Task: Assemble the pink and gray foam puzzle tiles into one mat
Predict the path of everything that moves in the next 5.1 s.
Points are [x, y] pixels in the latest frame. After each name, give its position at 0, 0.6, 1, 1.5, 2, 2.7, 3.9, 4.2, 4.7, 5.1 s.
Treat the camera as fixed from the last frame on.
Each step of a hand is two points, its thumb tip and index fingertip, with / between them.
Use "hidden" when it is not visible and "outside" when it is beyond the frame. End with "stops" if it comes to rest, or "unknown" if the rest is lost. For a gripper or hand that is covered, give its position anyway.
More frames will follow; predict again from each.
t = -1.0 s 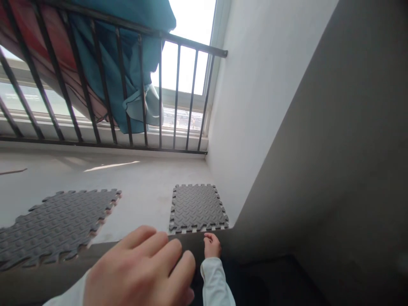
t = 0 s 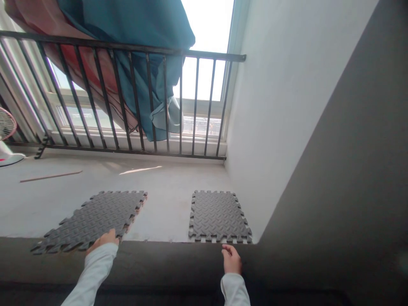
gray foam puzzle tile: [99, 219] [157, 216] [166, 218] [164, 216] stops
left hand: [115, 237]/[114, 237] [189, 229]/[189, 226] [196, 228]/[195, 223] [187, 234]/[190, 231] [187, 233]/[190, 229] [187, 234]/[189, 231] [188, 235]/[189, 235] [188, 237]/[191, 228] [187, 229]/[191, 222] [187, 229]/[192, 221]

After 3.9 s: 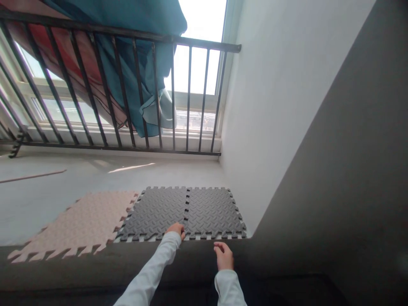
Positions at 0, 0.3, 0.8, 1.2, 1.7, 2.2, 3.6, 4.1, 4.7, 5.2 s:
left hand: [183, 233]/[184, 232] [182, 234]/[185, 225] [181, 226]/[186, 219] [181, 227]/[186, 218] [182, 224]/[186, 219] [182, 220]/[187, 210] [183, 205]/[187, 197] [185, 199]/[188, 192] [169, 211]/[172, 207] [105, 243]/[101, 245]

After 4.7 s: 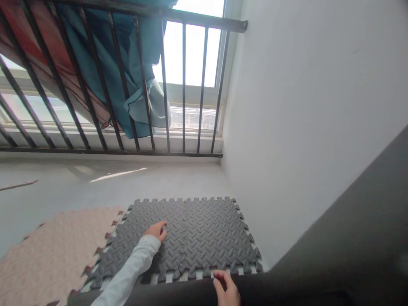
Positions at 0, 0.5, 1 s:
pink foam puzzle tile: [54, 253] [56, 252] [100, 225]
left hand: [161, 232]/[166, 225] [71, 289]/[66, 290] [123, 234]/[117, 230]
right hand: [216, 279]/[213, 276] [215, 283]/[212, 279] [222, 292]/[218, 287]

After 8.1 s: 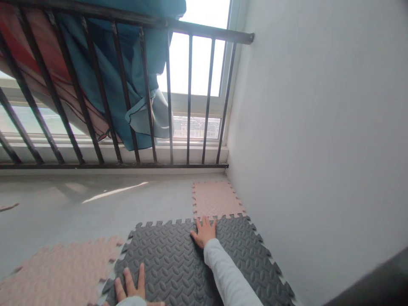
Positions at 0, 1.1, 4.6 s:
right hand: [190, 228]/[197, 218] [217, 273]/[217, 249] [247, 281]/[251, 263]

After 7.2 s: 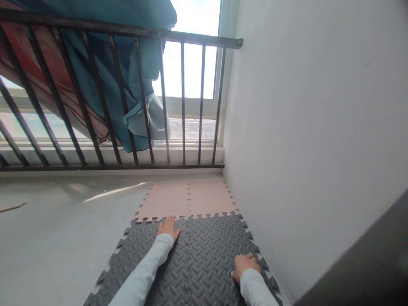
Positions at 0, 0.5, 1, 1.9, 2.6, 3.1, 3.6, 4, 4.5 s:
left hand: [179, 228]/[174, 218] [166, 224]/[158, 218] [153, 223]/[148, 217] [153, 228]/[154, 221] [145, 226]/[141, 219] [148, 226]/[142, 220] [157, 230]/[143, 222] [159, 236]/[145, 222] [158, 237]/[144, 223]
right hand: [235, 275]/[239, 260] [236, 274]/[239, 260] [236, 274]/[239, 259] [237, 273]/[240, 260] [236, 274]/[240, 260] [236, 274]/[240, 260] [238, 276]/[239, 261] [199, 226]/[202, 216] [181, 210]/[187, 200]

